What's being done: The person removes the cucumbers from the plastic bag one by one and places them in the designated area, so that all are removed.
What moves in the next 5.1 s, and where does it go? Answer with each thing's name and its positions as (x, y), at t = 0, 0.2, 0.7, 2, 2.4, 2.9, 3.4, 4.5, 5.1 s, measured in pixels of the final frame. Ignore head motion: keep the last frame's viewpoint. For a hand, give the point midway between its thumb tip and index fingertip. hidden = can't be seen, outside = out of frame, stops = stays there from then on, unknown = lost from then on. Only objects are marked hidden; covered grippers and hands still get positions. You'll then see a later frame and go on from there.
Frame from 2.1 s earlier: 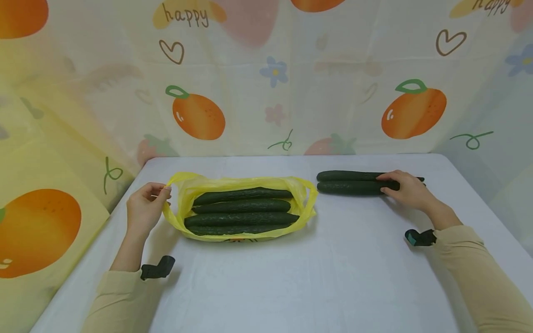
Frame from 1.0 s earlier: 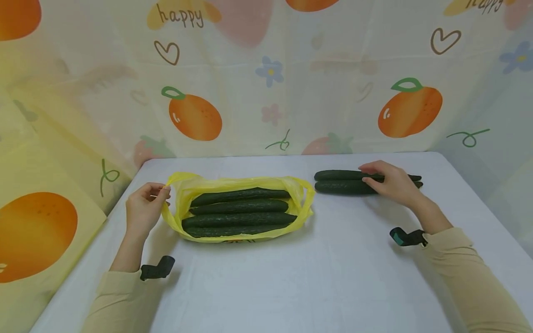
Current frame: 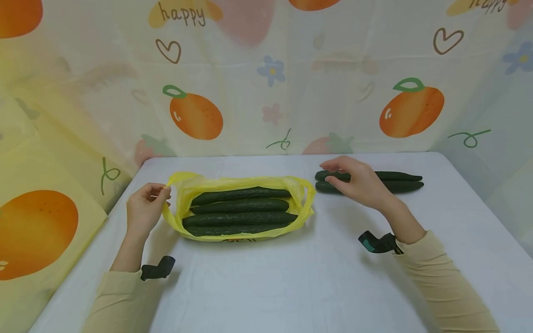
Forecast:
right hand: (320, 176) (312, 178) (288, 185) (246, 208) (241, 213) (239, 214) (238, 217) (235, 220) (234, 220)

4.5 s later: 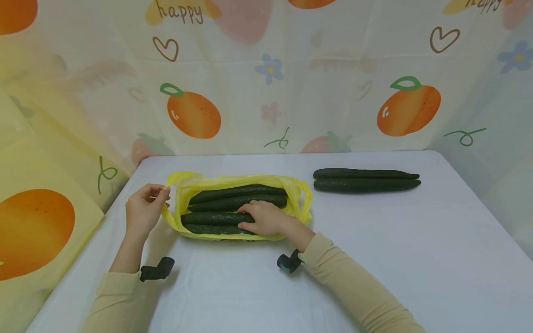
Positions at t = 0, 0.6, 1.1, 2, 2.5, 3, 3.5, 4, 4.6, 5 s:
long thick green cucumber: (236, 218) (236, 219) (238, 218) (239, 210) (238, 204) (231, 198) (227, 196) (229, 190) (249, 185) (262, 183)
right hand: (233, 219) (233, 219) (235, 218) (238, 211) (238, 206) (230, 200) (225, 197) (227, 190) (248, 183) (263, 182)

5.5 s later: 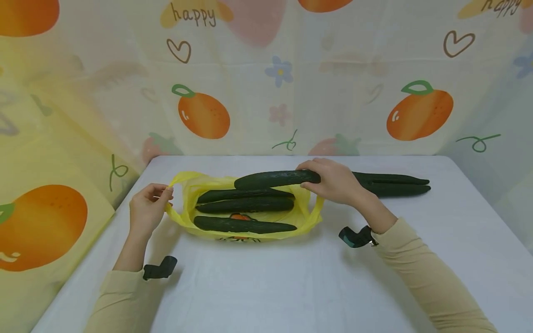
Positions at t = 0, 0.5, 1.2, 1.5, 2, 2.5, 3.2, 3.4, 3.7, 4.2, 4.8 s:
long thick green cucumber: (300, 177) (326, 174) (353, 174) (364, 174) (374, 182) (382, 190) (385, 196) stops
right hand: (295, 179) (316, 177) (345, 175) (356, 177) (367, 183) (373, 191) (379, 196) stops

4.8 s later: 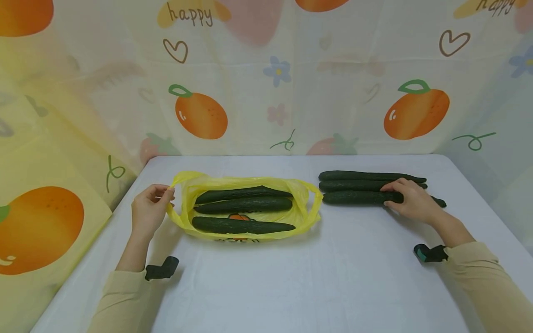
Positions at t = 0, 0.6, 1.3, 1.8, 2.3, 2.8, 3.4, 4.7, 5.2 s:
right hand: (378, 198) (380, 199) (379, 200) (379, 198) (380, 199) (380, 199) (374, 193) (342, 181) (324, 175)

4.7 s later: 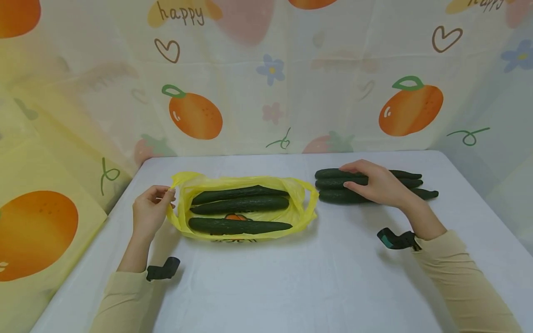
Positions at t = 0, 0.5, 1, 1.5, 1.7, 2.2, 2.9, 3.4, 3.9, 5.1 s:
right hand: (338, 179) (319, 173) (298, 170) (275, 176) (266, 178) (249, 182) (239, 187) (234, 191) (235, 198) (236, 205)

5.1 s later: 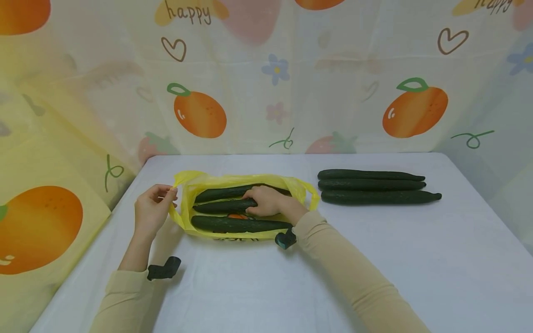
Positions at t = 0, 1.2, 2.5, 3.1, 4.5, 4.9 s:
green cucumber with a small stem tip: (242, 205) (240, 197) (231, 192) (240, 188) (303, 180) (320, 179)
right hand: (239, 204) (241, 197) (239, 192) (249, 187) (305, 182) (321, 182)

